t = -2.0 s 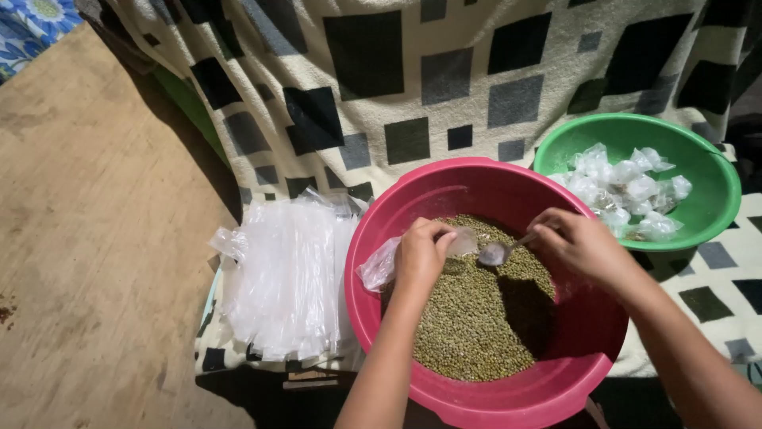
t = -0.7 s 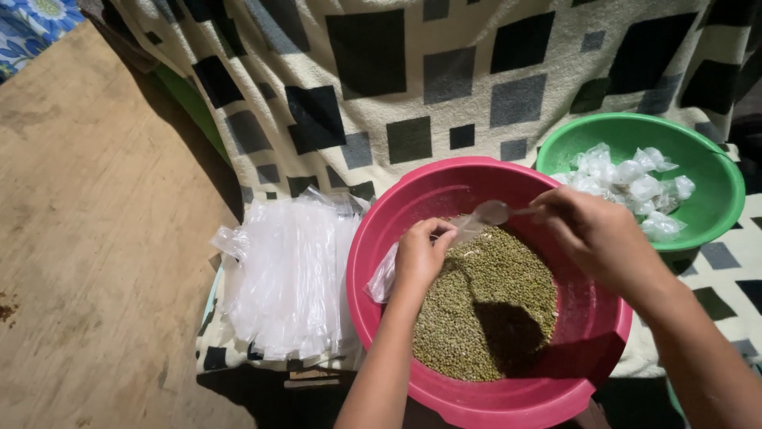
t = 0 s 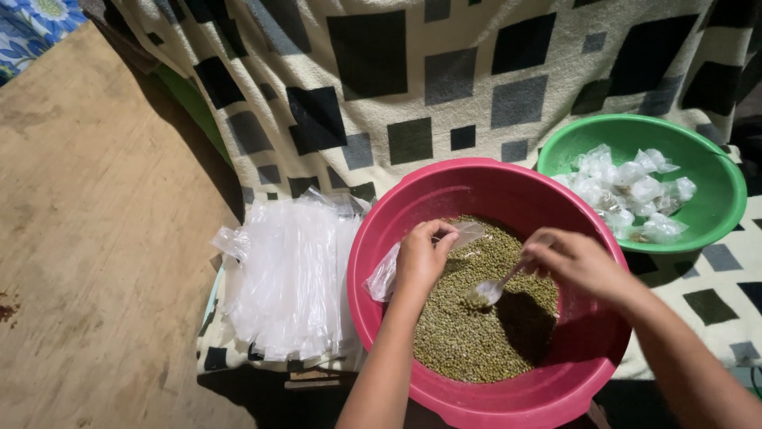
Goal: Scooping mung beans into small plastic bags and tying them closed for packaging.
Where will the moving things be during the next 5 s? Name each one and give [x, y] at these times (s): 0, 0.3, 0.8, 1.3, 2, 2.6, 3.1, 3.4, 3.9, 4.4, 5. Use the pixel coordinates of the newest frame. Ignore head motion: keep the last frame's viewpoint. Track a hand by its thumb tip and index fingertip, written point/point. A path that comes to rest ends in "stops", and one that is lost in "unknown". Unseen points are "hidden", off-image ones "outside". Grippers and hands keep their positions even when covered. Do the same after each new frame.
metal spoon: [505, 279] [543, 217] [498, 219] [510, 234] [490, 290] stops
small clear plastic bag: [402, 256] [403, 255] [405, 258] [453, 238] [490, 213] [447, 210] [476, 252] [462, 247] [457, 214] [471, 223] [510, 185]
left hand: [456, 237]/[455, 234] [459, 237]/[459, 234] [460, 238]/[459, 236] [448, 218]/[448, 216] [500, 260]/[479, 230] [423, 206]/[424, 197] [457, 258]/[470, 241] [447, 250]/[451, 232] [453, 219]/[452, 210] [481, 233]/[480, 235] [411, 212]/[409, 209]
right hand: [528, 251]/[520, 259] [582, 197]/[569, 205] [528, 222]/[517, 214] [528, 245]/[517, 233] [470, 214]/[476, 209] [482, 237]/[472, 227] [479, 248]/[467, 236] [472, 234]/[471, 215] [460, 233]/[465, 226] [476, 226]/[471, 215] [528, 179]/[528, 169]

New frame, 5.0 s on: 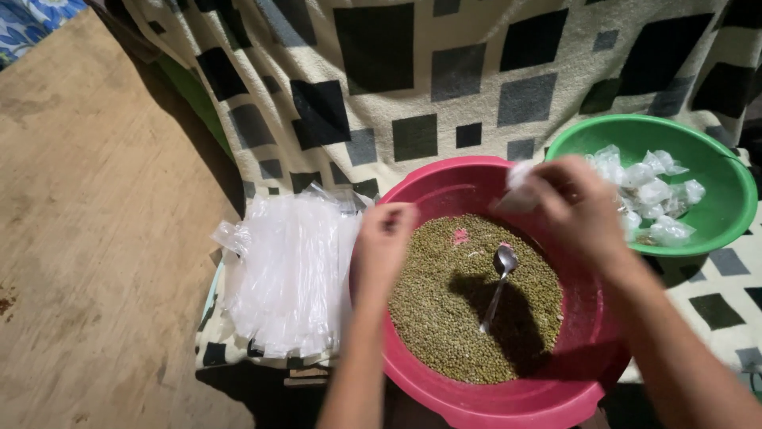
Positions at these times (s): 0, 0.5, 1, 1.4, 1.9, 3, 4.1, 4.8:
metal spoon: [498, 287] [498, 287] [505, 267] [533, 246] [505, 294] [554, 239] [532, 276] [486, 251]
small clear plastic bag: [519, 187] [585, 167] stops
small clear plastic bag: hidden [309, 269] [308, 248] [369, 229] [392, 230] [401, 237] [397, 256] [396, 257]
left hand: [415, 212]/[412, 209] [311, 339]/[320, 298] [308, 271]/[314, 264] [415, 244]/[396, 235] [449, 251]/[447, 237] [470, 249]/[471, 234] [480, 263]/[474, 256] [459, 255]/[466, 245]
right hand: [535, 181]/[534, 171] [534, 228]/[514, 221] [489, 300]/[484, 297] [520, 237]/[523, 233] [504, 266]/[498, 276] [562, 222]/[545, 226] [531, 250]/[532, 256] [490, 239]/[490, 235]

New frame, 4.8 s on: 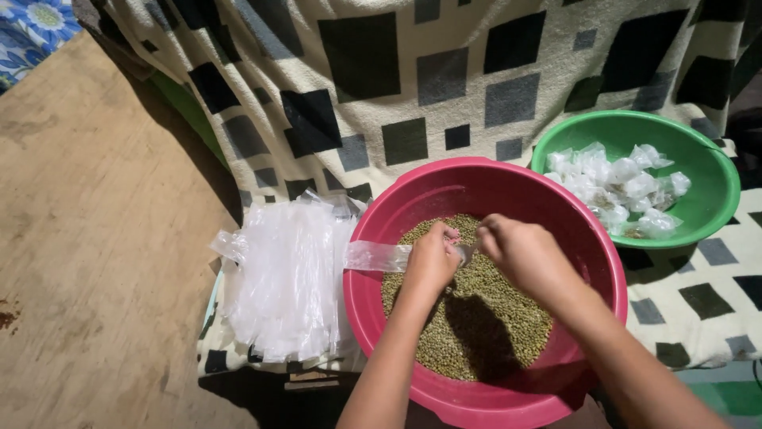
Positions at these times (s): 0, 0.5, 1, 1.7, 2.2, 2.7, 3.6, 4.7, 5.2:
metal spoon: [472, 248] [490, 250] [499, 238] [486, 258] [495, 310] [495, 310] [495, 310] [495, 310] [498, 297]
small clear plastic bag: [391, 257] [391, 265] [391, 264] [413, 257] [457, 223] [469, 214] [460, 219] hidden hidden
small clear plastic bag: hidden hidden hidden hidden hidden hidden hidden [294, 272] [296, 241]
left hand: [451, 254]/[458, 243] [439, 259]/[441, 244] [439, 260]/[444, 247] [444, 236]/[441, 222] [475, 251]/[465, 210] [426, 231]/[427, 231] [455, 228]/[458, 212] [295, 338]/[306, 296] [289, 257]/[285, 251]
right hand: [479, 237]/[481, 233] [494, 231]/[500, 234] [506, 216]/[507, 229] [484, 270]/[487, 248] [463, 204]/[456, 190] [526, 197]/[512, 195] [461, 240]/[469, 229] [570, 192]/[575, 175] [513, 339]/[485, 323]

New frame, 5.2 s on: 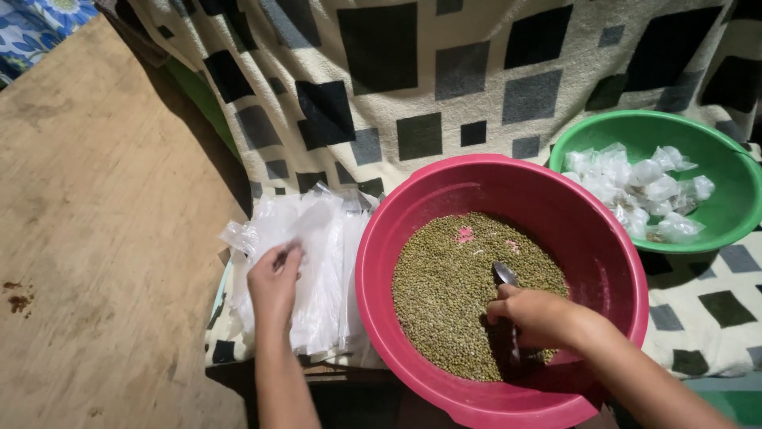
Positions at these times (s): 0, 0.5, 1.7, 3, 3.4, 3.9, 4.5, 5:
metal spoon: [511, 298] [502, 273] [523, 227] [534, 250] [527, 233] [519, 215] [534, 243] [526, 241]
small clear plastic bag: [306, 235] [410, 219] [456, 239] [459, 238] [454, 249] [472, 236] [463, 228] [443, 221]
small clear plastic bag: [324, 226] [383, 214] stops
left hand: [300, 250]/[295, 244] [474, 247]/[465, 240] [461, 238]/[462, 225] [459, 236]/[462, 227] [446, 229]/[450, 206] [469, 248]/[475, 233] [450, 229]/[463, 230] [435, 212]/[444, 224]
right hand: [523, 340]/[495, 323] [502, 281]/[488, 266] [554, 219]/[536, 221] [546, 225]/[528, 231] [480, 251]/[477, 234] [488, 221]/[499, 218] [494, 221]/[493, 224] [539, 185]/[511, 202]

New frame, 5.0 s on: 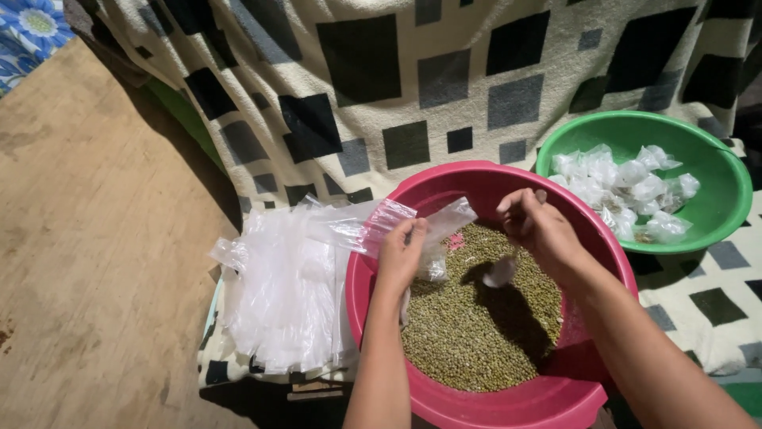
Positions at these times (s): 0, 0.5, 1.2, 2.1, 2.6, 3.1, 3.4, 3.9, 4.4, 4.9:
metal spoon: [514, 250] [467, 284] [533, 210] [504, 209] [519, 213] [484, 223] [505, 202] [486, 287] [534, 202] [481, 206]
small clear plastic bag: [433, 230] [431, 238] [433, 247] [431, 250] [432, 254] [424, 278] [421, 270] [426, 285] [435, 284] [436, 285]
left hand: [425, 221]/[434, 233] [431, 232]/[434, 223] [427, 229]/[437, 250] [430, 224]/[438, 245] [444, 241]/[439, 254] [431, 229]/[440, 237] [413, 214]/[430, 219] [424, 220]/[435, 222] [447, 227]/[462, 236] [439, 221]/[456, 232]
right hand: [526, 191]/[500, 208] [465, 263]/[468, 282] [563, 175]/[540, 196] [518, 179]/[504, 208] [541, 180]/[524, 201] [479, 213]/[483, 229] [536, 181]/[518, 195] [489, 265]/[493, 286] [565, 170]/[546, 195] [486, 191]/[487, 197]

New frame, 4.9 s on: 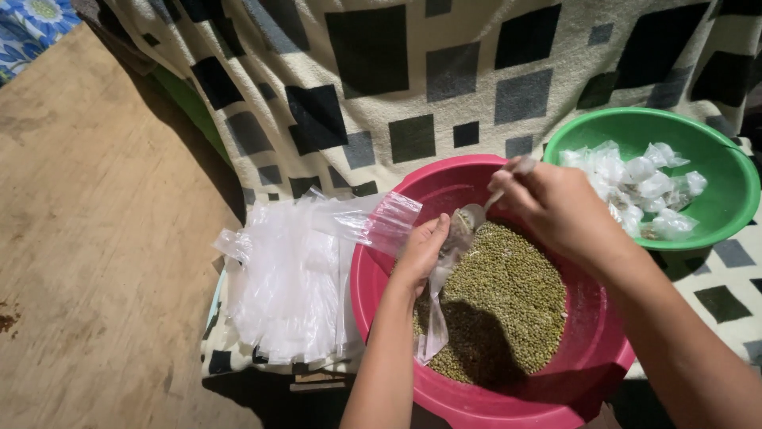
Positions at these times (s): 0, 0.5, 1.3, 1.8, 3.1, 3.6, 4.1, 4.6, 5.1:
metal spoon: [491, 200] [512, 201] [480, 265] stops
small clear plastic bag: [439, 280] [438, 280] [442, 257] [459, 242] [458, 253] [466, 229] [472, 227] [460, 225] [539, 192]
left hand: [444, 216]/[460, 227] [440, 216]/[447, 226] [445, 210]/[444, 206] [478, 246]/[464, 198] [455, 238]/[458, 234] [464, 226]/[462, 220] [482, 244]/[479, 245] [471, 234]/[469, 234] [420, 234]/[420, 223]
right hand: [495, 185]/[495, 192] [530, 185]/[528, 201] [471, 234]/[470, 217] [461, 210]/[464, 202] [472, 239]/[463, 243] [463, 244]/[471, 239] [483, 234]/[488, 229] [477, 240]/[479, 235] [548, 184]/[555, 185]

